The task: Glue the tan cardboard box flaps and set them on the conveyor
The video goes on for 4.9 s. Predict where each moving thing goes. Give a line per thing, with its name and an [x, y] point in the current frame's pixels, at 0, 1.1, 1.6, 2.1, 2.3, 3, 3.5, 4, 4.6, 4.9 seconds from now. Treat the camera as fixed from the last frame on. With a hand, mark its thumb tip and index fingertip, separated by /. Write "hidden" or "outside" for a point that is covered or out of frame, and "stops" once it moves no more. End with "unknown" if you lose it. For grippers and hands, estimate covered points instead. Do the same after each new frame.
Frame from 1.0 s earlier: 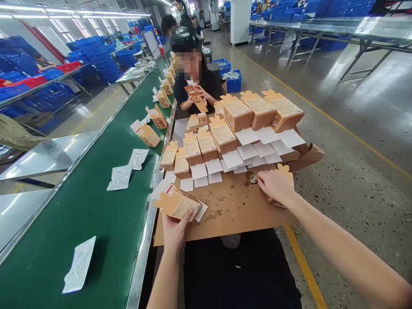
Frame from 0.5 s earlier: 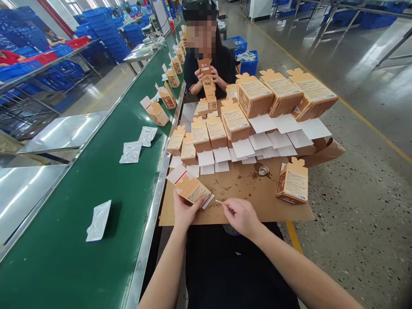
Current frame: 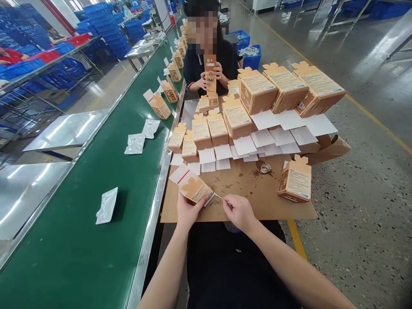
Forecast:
cotton glue swab: [220, 197] [244, 204] [253, 207] [265, 209] [257, 208] [225, 210] [223, 208] [246, 209] [255, 206] [255, 201]
tan cardboard box: [193, 187] [110, 215] [104, 190] stops
tan cardboard box: [177, 138] [177, 138] [177, 138] [177, 138] [161, 147] [197, 188] [198, 187] [209, 198] [132, 201] [115, 204]
left hand: [206, 194]/[190, 187] [138, 210]/[115, 216] [147, 157]/[144, 156] [152, 152]/[149, 154] [158, 147]/[158, 152] [203, 195]/[195, 187] [207, 195]/[196, 186] [215, 206]/[196, 198] [159, 199]/[129, 202] [141, 206]/[111, 211]
right hand: [224, 199]/[225, 210] [249, 206]/[249, 214] [259, 210]/[258, 218] [270, 213]/[267, 221] [264, 210]/[261, 218] [229, 211]/[228, 222] [227, 211]/[228, 221] [249, 211]/[250, 223] [259, 209]/[260, 219] [259, 206]/[259, 215]

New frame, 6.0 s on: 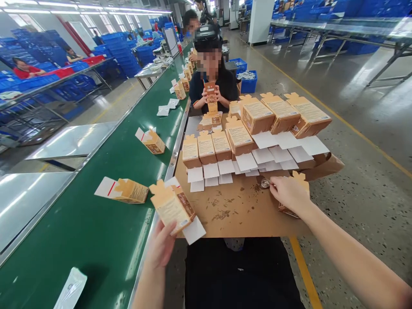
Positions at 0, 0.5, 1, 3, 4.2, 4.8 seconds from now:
cotton glue swab: [268, 183] [225, 228] [241, 218] hidden [248, 228] [256, 225]
tan cardboard box: [173, 207] [199, 202] [205, 213] [150, 159] stops
tan cardboard box: hidden hidden hidden [170, 164] [218, 218] [120, 244]
left hand: [175, 217]/[174, 206] [206, 211]/[197, 203] [212, 225]/[195, 213] [172, 175]/[172, 173] [215, 229]/[201, 216] [148, 234]/[122, 238]
right hand: [265, 182]/[276, 192] [230, 228]/[229, 240] [246, 222]/[243, 231] unknown

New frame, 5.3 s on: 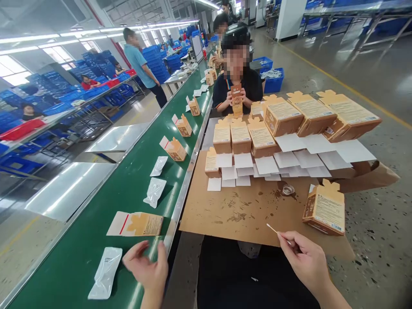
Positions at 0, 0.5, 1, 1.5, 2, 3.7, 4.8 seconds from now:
cotton glue swab: [273, 229] [281, 225] [238, 229] [238, 226] [261, 233] hidden [283, 193]
tan cardboard box: [212, 161] [213, 176] [215, 198] [217, 200] [224, 214] [183, 134] [183, 134]
tan cardboard box: hidden hidden hidden [211, 152] [211, 152] [197, 159] [215, 200]
right hand: [276, 233]/[277, 243] [288, 230]/[283, 238] [244, 234]/[241, 243] [243, 230]/[242, 242] [267, 238]/[265, 251] unknown

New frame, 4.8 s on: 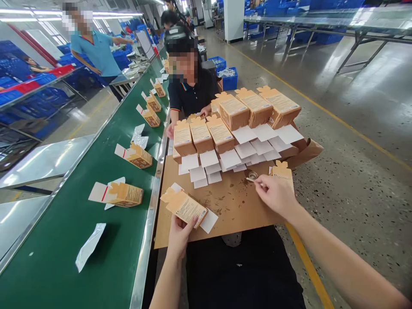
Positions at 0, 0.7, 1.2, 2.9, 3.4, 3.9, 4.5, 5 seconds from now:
cotton glue swab: [251, 180] [232, 216] [237, 221] [258, 223] [271, 195] [253, 174] [218, 228] [232, 216]
tan cardboard box: [185, 207] [198, 214] [196, 216] [135, 137] stops
tan cardboard box: hidden hidden hidden [168, 148] [148, 183] [185, 209] [189, 202] [199, 212]
left hand: [195, 215]/[186, 208] [209, 222]/[189, 214] [202, 221]/[180, 218] [166, 151]/[161, 152] [160, 191]/[157, 185] [196, 219]/[189, 209] [203, 210]/[191, 205] [209, 220]/[190, 211]
right hand: [254, 185]/[252, 193] [238, 219]/[236, 229] [242, 223]/[243, 235] [262, 229]/[261, 234] [277, 198]/[274, 205] [257, 178]/[258, 184] [222, 227]/[223, 238] [237, 218]/[236, 228]

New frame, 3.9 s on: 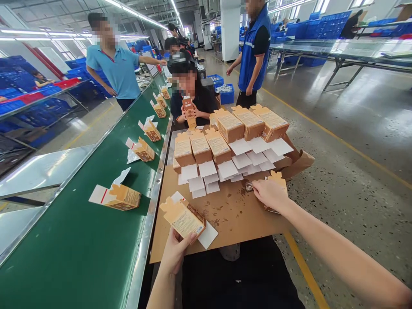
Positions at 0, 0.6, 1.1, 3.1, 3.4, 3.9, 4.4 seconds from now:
cotton glue swab: [250, 184] [216, 241] [230, 227] [260, 221] [267, 202] [250, 184] [219, 235]
tan cardboard box: [184, 218] [188, 211] [197, 221] [128, 162] stops
tan cardboard box: hidden hidden hidden [160, 172] [148, 203] [187, 219] [187, 215]
left hand: [194, 231]/[186, 220] [200, 221]/[189, 216] [207, 232]/[187, 223] [161, 173]/[159, 173] [149, 205]/[147, 203] [192, 222]/[185, 217] [195, 219]/[184, 215]
right hand: [255, 188]/[255, 194] [220, 240]/[221, 252] [235, 230]/[234, 241] [268, 228]/[267, 234] [274, 208]/[271, 212] [255, 189]/[254, 193] [225, 236]/[224, 246]

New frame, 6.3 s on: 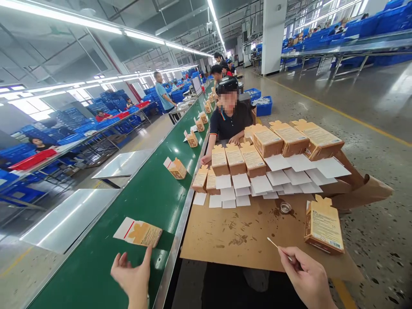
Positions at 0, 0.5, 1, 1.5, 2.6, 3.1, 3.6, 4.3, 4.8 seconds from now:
cotton glue swab: [274, 243] [281, 248] [258, 249] [236, 249] [267, 254] [281, 257] [283, 248] [288, 207] [242, 253]
tan cardboard box: [200, 179] [200, 179] [189, 218] [217, 219] [170, 229] [155, 223] stops
tan cardboard box: [212, 181] [212, 181] [212, 181] [212, 181] [212, 181] [212, 181] [210, 182] [210, 220] [216, 223]
left hand: [154, 248]/[125, 263] [193, 182]/[190, 184] [196, 226]/[193, 216] [224, 233]/[214, 225] [181, 234]/[163, 230] [163, 236]/[141, 243] [209, 183]/[207, 184] [215, 230]/[210, 221] [223, 235]/[210, 225]
right hand: [280, 250]/[281, 262] [289, 257]/[287, 265] unknown

